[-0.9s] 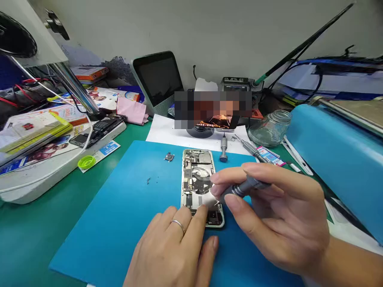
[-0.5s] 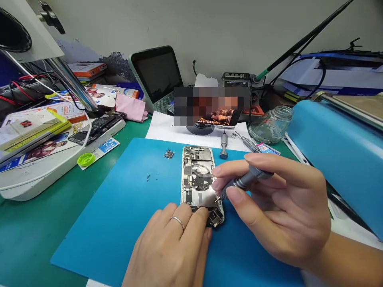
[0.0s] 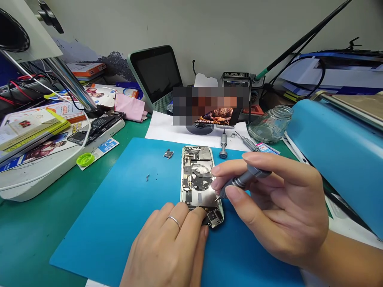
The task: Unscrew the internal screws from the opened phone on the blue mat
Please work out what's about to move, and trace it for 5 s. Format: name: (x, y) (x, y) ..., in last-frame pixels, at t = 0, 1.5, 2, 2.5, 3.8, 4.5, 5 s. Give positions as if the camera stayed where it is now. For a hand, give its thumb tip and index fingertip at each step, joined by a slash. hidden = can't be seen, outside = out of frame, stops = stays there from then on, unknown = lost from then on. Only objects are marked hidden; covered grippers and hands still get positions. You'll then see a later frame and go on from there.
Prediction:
silver-gray precision screwdriver: (243, 180) (228, 208) (225, 217) (218, 210) hidden (246, 214) (253, 219)
small black phone speaker module: (212, 217) hidden (204, 212) (200, 202) (227, 169) stops
right hand: (231, 188)/(242, 160) (207, 216)/(197, 191) (207, 213)/(196, 206) (206, 205)/(203, 207) (227, 157)/(220, 170) (211, 202)/(215, 182) (223, 204)/(224, 185)

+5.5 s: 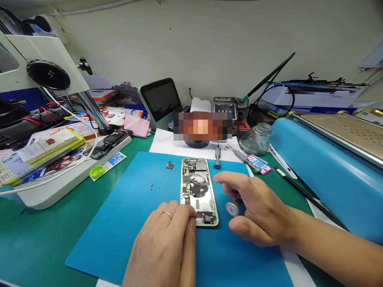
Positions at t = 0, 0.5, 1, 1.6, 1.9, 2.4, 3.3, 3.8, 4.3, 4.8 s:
silver-gray precision screwdriver: (234, 206) (234, 208) (230, 214) (239, 226) (238, 191) (232, 175) (226, 158) stops
dark gray precision screwdriver: (241, 156) (241, 156) (241, 156) (241, 156) (241, 156) (241, 156) (241, 156) (246, 156) (260, 233) (260, 243)
right hand: (232, 228)/(213, 182) (211, 220)/(212, 183) (211, 198)/(210, 189) (219, 217)/(234, 226) (219, 188)/(227, 190) (229, 169)/(228, 167) (250, 149)/(235, 147) (249, 155)/(243, 154) (265, 216)/(247, 209) (275, 274)/(269, 205)

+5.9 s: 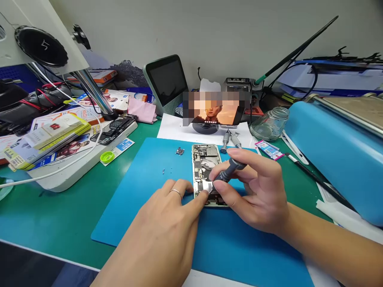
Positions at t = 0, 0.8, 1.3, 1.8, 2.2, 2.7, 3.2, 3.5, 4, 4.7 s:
dark gray precision screwdriver: (227, 173) (220, 173) (222, 177) (223, 176) (222, 177) (219, 179) (215, 176) (216, 175) (217, 175) (219, 177)
right hand: (217, 182)/(230, 153) (217, 181)/(221, 152) (216, 187)/(216, 160) (214, 185)/(218, 160) (214, 185)/(218, 164) (215, 185)/(214, 166) (212, 183)/(215, 156) (217, 180)/(217, 153) (220, 180)/(221, 157) (221, 183)/(223, 163)

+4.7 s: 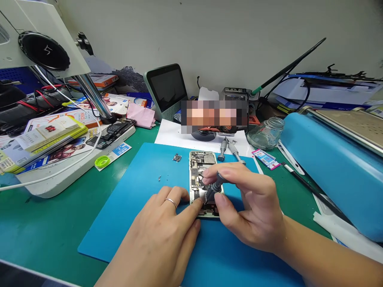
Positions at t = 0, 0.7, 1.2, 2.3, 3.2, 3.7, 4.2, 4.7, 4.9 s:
dark gray precision screwdriver: (214, 187) (213, 187) (213, 186) (213, 188) (212, 184) (214, 182) (214, 181) (220, 203) (220, 197)
right hand: (217, 192)/(219, 174) (215, 194)/(215, 174) (212, 195)/(213, 170) (212, 195)/(213, 173) (210, 197)/(214, 168) (210, 195)/(215, 167) (211, 192)/(217, 165) (211, 209)/(219, 189) (212, 205)/(221, 183)

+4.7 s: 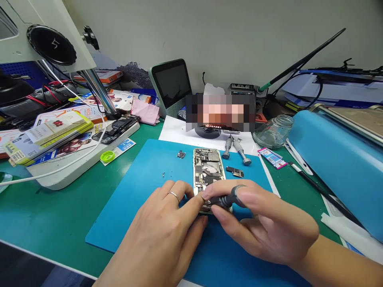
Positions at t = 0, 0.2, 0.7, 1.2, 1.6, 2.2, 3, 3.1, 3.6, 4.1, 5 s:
dark gray precision screwdriver: (226, 200) (226, 194) (225, 188) (221, 182) (220, 179) (220, 177) (218, 176) (218, 173) (209, 167) (206, 175) (200, 182)
left hand: (199, 212)/(206, 206) (197, 211)/(206, 202) (196, 213)/(203, 205) (195, 214)/(203, 207) (195, 210)/(205, 210) (191, 205)/(197, 220) (191, 217)/(195, 233) (189, 217)/(191, 234) (182, 214)/(198, 199) (182, 220)/(198, 200) (179, 218)/(201, 205)
right hand: (215, 207)/(228, 185) (217, 202)/(230, 179) (215, 200)/(228, 172) (212, 193)/(226, 165) (214, 191)/(227, 165) (215, 188)/(227, 162) (215, 190)/(225, 159) (214, 183)/(223, 151) (209, 179)/(212, 148) (206, 186)/(206, 154) (202, 197)/(196, 170)

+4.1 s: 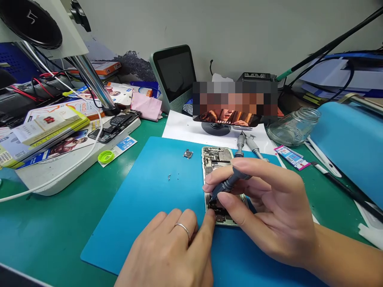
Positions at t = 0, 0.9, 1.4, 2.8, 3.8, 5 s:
dark gray precision screwdriver: (227, 184) (222, 196) (224, 195) (224, 195) (221, 191) (223, 192)
left hand: (193, 233)/(211, 209) (189, 230)/(214, 214) (192, 231)/(214, 215) (193, 233)/(216, 219) (194, 229)/(216, 212) (195, 228)/(215, 215)
right hand: (223, 196)/(234, 161) (220, 210)/(223, 185) (222, 205)/(228, 182) (229, 199)/(222, 186) (220, 200)/(219, 177) (228, 203)/(222, 175)

